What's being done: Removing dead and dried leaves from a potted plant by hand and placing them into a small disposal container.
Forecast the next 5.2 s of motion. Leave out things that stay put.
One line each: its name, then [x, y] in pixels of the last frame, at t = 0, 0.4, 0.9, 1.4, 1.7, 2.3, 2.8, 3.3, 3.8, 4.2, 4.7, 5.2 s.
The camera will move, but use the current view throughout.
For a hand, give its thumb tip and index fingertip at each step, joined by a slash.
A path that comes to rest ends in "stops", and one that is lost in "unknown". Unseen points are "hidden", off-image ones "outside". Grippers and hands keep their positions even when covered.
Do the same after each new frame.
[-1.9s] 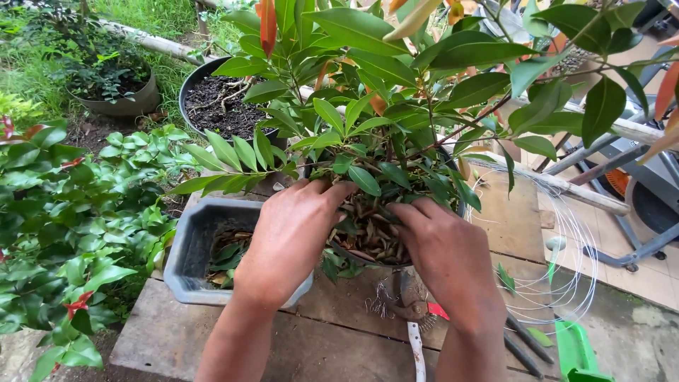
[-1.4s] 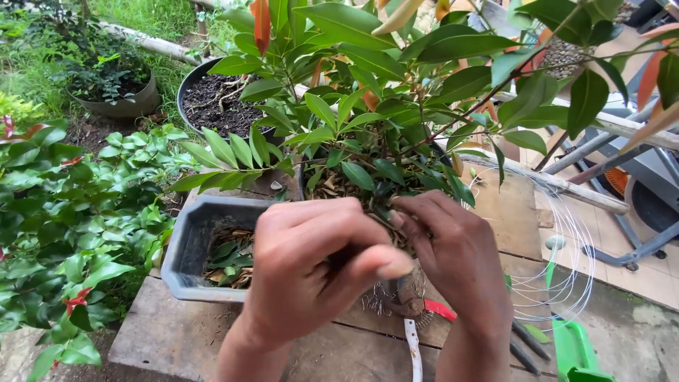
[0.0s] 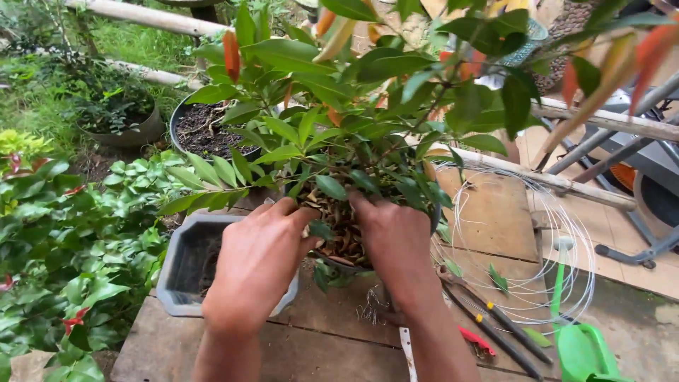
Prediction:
dark green leaf: hidden hidden hidden hidden hidden hidden hidden hidden hidden hidden [340, 216] [327, 230]
left hand: [315, 245]/[311, 224] [295, 228]/[304, 232] [310, 243]/[309, 223] [314, 226]/[322, 210] [316, 232]/[319, 227] [319, 222]/[329, 223] [335, 212]/[340, 207] [255, 246]/[263, 239] [286, 253]/[285, 239] [324, 228]/[318, 204] [336, 222]/[333, 202] [315, 223]/[317, 220]
right hand: [368, 217]/[348, 193] [356, 207]/[359, 203] [357, 213]/[358, 212] [362, 222]/[363, 211] [364, 216]/[367, 208] [368, 216]/[367, 210] [344, 231]/[342, 203] [374, 210]/[373, 207] [354, 216]/[361, 212] [362, 210]/[366, 205] [354, 219]/[347, 214] [340, 229]/[338, 215]

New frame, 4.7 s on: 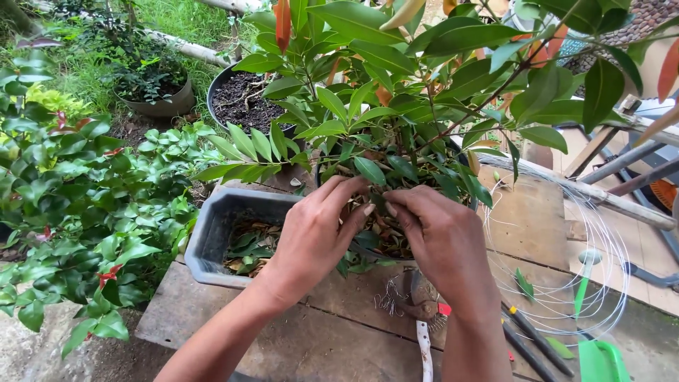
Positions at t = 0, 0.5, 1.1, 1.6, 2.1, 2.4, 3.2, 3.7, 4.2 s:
dark green leaf: [377, 199] [362, 212] hidden hidden hidden hidden hidden hidden hidden
left hand: [372, 205]/[370, 185] [350, 204]/[352, 201] [262, 229]/[252, 204] [350, 228]/[336, 200] [388, 240]/[369, 182] [372, 213]/[364, 178] [421, 259]/[411, 252] [370, 215]/[363, 194] [371, 214]/[367, 183]
right hand: [391, 204]/[383, 198] [377, 213]/[375, 198] [367, 220]/[363, 196] [398, 251]/[397, 203] [406, 222]/[396, 188] [408, 263]/[403, 210] [423, 238]/[403, 206] [404, 236]/[406, 192] [394, 249]/[398, 202]

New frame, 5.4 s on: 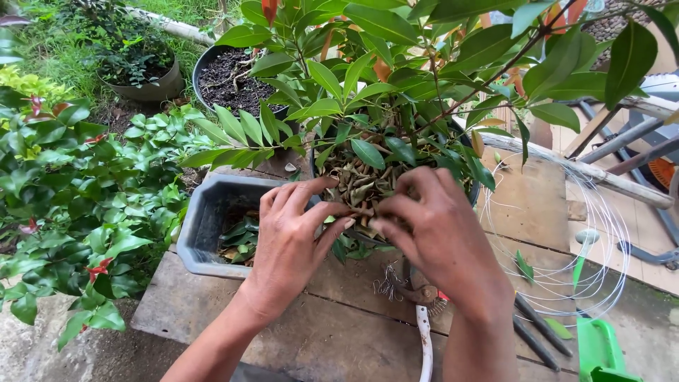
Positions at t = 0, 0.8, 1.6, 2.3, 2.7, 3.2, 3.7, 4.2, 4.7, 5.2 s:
rolled red-orange leaf: [362, 212] [347, 218] [286, 231] [240, 240] stops
small dried leaf: hidden hidden hidden hidden hidden [369, 186] [368, 193] [256, 210] hidden hidden
left hand: [352, 218]/[345, 210] [342, 219]/[336, 212] [306, 222]/[305, 196] [352, 176]/[346, 163] [353, 177]/[352, 160] [358, 186]/[364, 172] [364, 200]/[364, 184] [253, 221]/[246, 204] [354, 210]/[332, 167] [352, 199]/[348, 177]
right hand: [373, 228]/[381, 208] [354, 219]/[353, 209] [364, 210]/[348, 183] [396, 220]/[388, 186] [405, 233]/[397, 195] [383, 194]/[389, 177] [381, 198]/[376, 181] [375, 227]/[372, 189] [397, 209]/[391, 174] [399, 203]/[394, 177]

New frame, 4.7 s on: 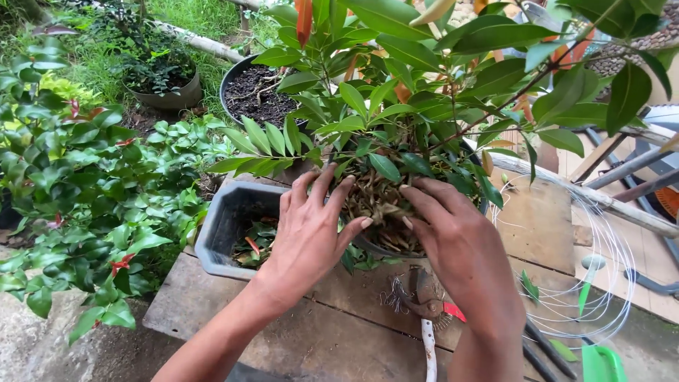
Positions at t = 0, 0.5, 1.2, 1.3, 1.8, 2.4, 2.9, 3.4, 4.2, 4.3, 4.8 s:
left hand: [367, 220]/[349, 179] [367, 210]/[363, 189] [397, 244]/[393, 209] [399, 243]/[393, 207] [367, 230]/[354, 196] [387, 246]/[372, 214] [375, 221]/[372, 200] [365, 201]/[365, 166] [360, 188]/[361, 178] [362, 189]/[363, 177] [359, 203]/[354, 174]
right hand: [409, 221]/[405, 187] [411, 216]/[406, 191] [436, 217]/[421, 196] [443, 220]/[432, 203] [438, 230]/[436, 207] [417, 217]/[431, 198] [421, 227]/[426, 195] [380, 234]/[384, 189] [391, 228]/[388, 195] [382, 232]/[386, 196] [380, 230]/[382, 193]

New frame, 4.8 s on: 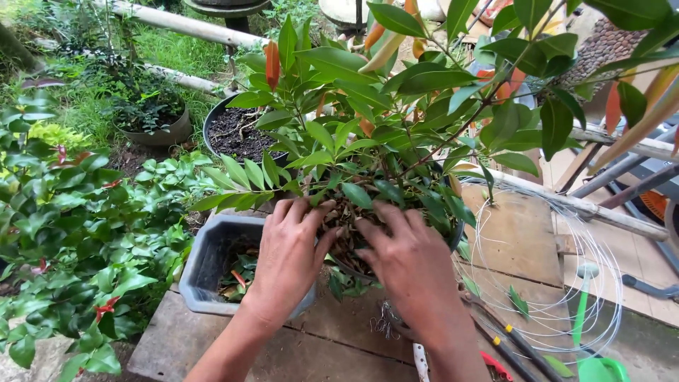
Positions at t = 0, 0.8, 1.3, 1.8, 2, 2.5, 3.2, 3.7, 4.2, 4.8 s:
left hand: [338, 230]/[332, 202] [349, 227]/[345, 215] [355, 247]/[343, 229] [343, 240]/[339, 229] [337, 235]/[331, 220] [348, 239]/[341, 229] [349, 236]/[347, 223] [348, 229]/[343, 224] [347, 234]/[345, 229] [332, 232]/[333, 212]
right hand: [361, 255]/[360, 219] [359, 247]/[360, 226] [363, 238]/[370, 207] [377, 238]/[379, 227] [393, 241]/[391, 231] [375, 247]/[376, 238] [378, 241]/[374, 233] [383, 244]/[377, 233] [376, 244]/[380, 222] [376, 244]/[373, 236]

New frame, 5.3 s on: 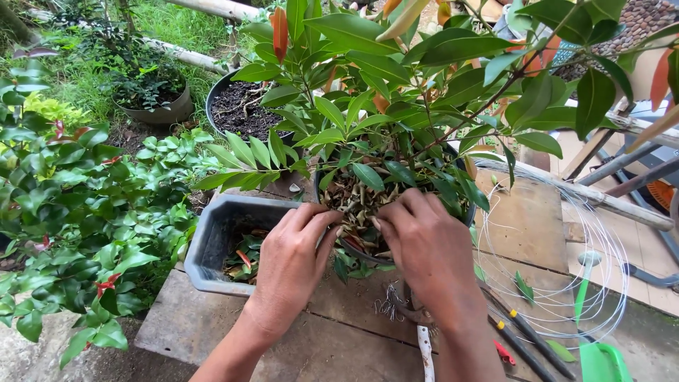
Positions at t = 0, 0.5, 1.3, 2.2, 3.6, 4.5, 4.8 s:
curled dried brown leaf: hidden hidden hidden hidden [358, 214] [363, 214] [341, 215]
left hand: [342, 227]/[338, 214] [341, 225]/[336, 204] [354, 219]/[345, 186] [353, 215]/[352, 194] [347, 221]/[353, 203] [356, 218]/[354, 206] [337, 217]/[333, 210]
right hand: [379, 225]/[383, 218] [378, 223]/[383, 214] [384, 231]/[383, 211] [378, 227]/[379, 210] [367, 221]/[367, 207] [374, 224]/[369, 201] [381, 219]/[377, 205]

